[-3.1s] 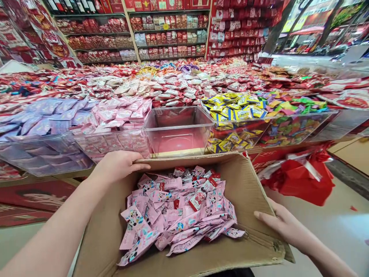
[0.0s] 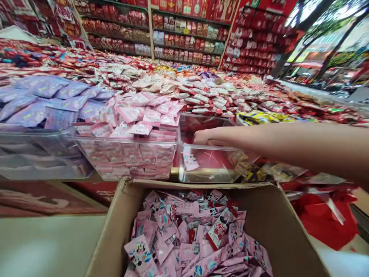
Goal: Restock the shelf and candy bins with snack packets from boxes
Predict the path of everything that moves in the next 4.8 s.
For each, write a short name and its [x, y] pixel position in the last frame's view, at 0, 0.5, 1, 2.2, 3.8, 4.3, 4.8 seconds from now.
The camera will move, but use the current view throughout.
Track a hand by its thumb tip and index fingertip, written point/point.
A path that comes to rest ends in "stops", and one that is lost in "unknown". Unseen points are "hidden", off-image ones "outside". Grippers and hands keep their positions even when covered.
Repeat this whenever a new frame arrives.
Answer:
pink cartoon snack packet: hidden hidden hidden [204, 238] hidden [197, 156] [197, 156]

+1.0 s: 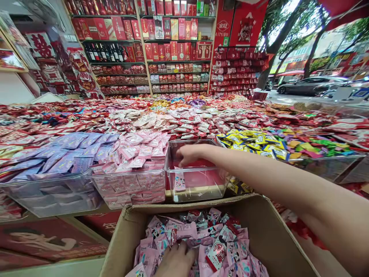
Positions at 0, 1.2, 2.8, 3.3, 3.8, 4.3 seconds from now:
pink cartoon snack packet: hidden [194, 253] hidden [192, 178] stops
left hand: [195, 276]/[197, 252] [188, 224]/[196, 228] unknown
right hand: [175, 160]/[176, 157] [220, 241]/[211, 238] unknown

